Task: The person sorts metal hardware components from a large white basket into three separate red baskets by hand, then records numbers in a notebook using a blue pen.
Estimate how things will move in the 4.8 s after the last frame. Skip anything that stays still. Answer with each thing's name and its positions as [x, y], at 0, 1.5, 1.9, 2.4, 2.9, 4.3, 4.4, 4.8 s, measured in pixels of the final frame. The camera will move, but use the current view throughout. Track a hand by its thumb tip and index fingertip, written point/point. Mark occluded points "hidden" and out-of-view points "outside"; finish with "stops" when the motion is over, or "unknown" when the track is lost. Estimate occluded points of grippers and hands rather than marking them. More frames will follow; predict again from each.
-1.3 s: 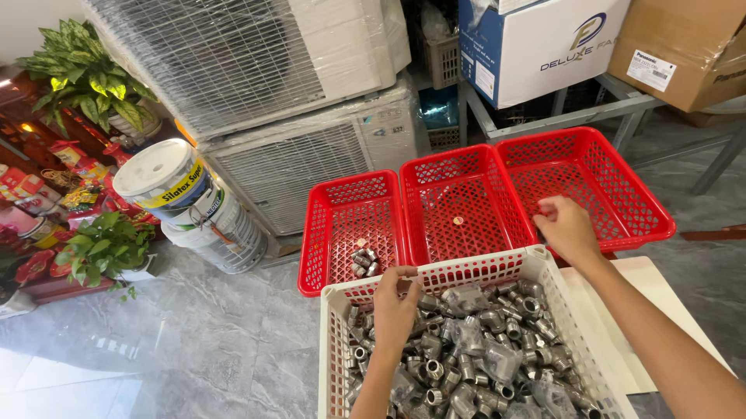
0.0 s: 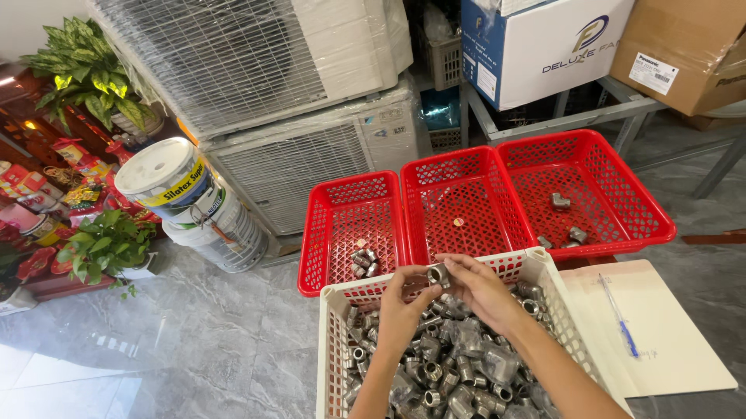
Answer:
steel elbow pipe fitting: [438, 275] [427, 279] [431, 277] [443, 272] [442, 276] [510, 236] [552, 213] [566, 228]
left hand: [441, 289]/[432, 273] [430, 275]/[425, 267] [421, 273]/[423, 268] [440, 283]/[435, 268] [452, 295]/[432, 263] [440, 293]/[431, 276] [435, 289]/[429, 276] [405, 280]/[402, 272]
right hand: [448, 267]/[435, 259] [438, 287]/[427, 276] [444, 280]/[432, 271] [454, 279]/[439, 260] [457, 274]/[444, 262] [502, 244]/[510, 226] [543, 219]/[556, 203] [560, 234]/[563, 222]

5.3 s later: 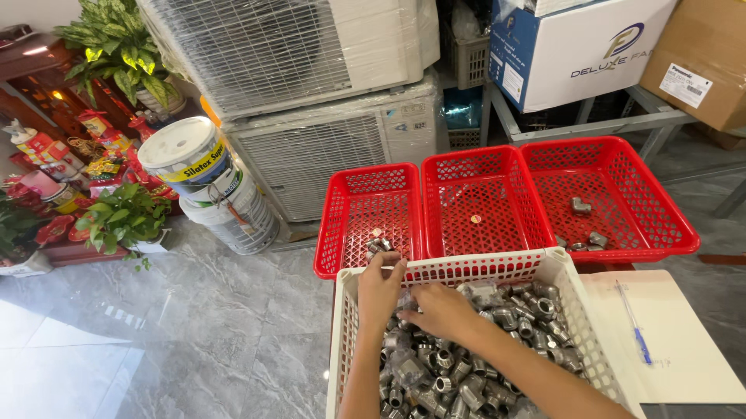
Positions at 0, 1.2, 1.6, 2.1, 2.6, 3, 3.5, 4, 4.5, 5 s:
left hand: [406, 262]/[402, 257] [451, 289]/[444, 267] [447, 289]/[436, 268] [442, 288]/[436, 268] [445, 278]/[442, 257] [447, 276]/[445, 253] [448, 276]/[444, 254] [455, 281]/[447, 261] stops
right hand: [406, 316]/[416, 305] [455, 278]/[448, 268] [457, 279]/[447, 267] [455, 276]/[446, 268] [462, 267]/[453, 261] [460, 274]/[457, 254] [457, 278]/[457, 251] [461, 283]/[460, 259] [462, 281]/[460, 255] [464, 277]/[465, 249]

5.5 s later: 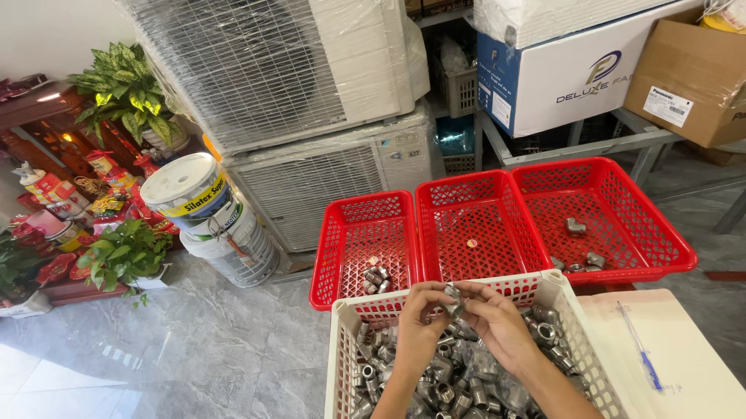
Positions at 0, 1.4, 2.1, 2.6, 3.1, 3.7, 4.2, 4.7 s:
steel threaded pipe fitting: [452, 299] [453, 308] [583, 264] stops
blue ballpoint pen: [639, 347] [639, 347] [639, 347] [656, 346] outside outside outside outside
left hand: [452, 318]/[454, 305] [448, 298]/[444, 304] [484, 332]/[474, 330] [505, 332]/[501, 324] outside outside/[696, 412] stops
right hand: [465, 305]/[459, 287] [455, 304]/[445, 302] [588, 246]/[596, 240] [644, 340]/[641, 320] [723, 360]/[714, 355] [724, 387]/outside [723, 386]/[745, 404] [725, 387]/outside

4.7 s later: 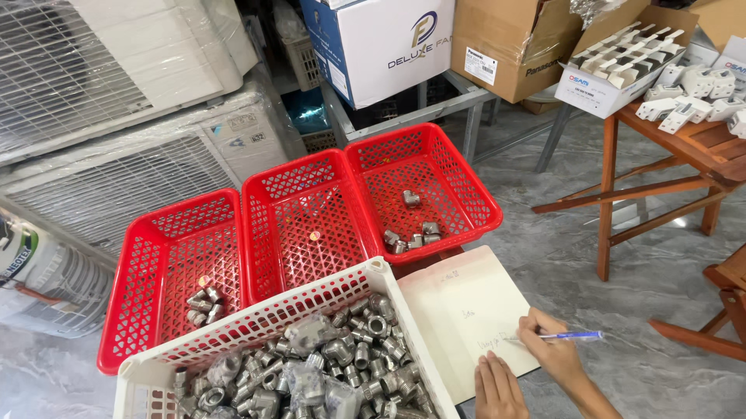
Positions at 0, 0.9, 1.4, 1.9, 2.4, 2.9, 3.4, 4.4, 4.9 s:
blue ballpoint pen: [555, 336] [543, 352] [472, 356] [444, 376] stops
small shiny steel pipe fitting: hidden hidden hidden hidden hidden hidden [346, 324] [253, 331] [242, 334]
right hand: [524, 333]/[544, 343] [521, 317]/[522, 316] [514, 311]/[486, 290] [518, 308]/[498, 283] [356, 305]/[341, 289] [359, 334]/[351, 327] [349, 339]/[346, 331] [264, 333]/[257, 313] [249, 347]/[246, 314]

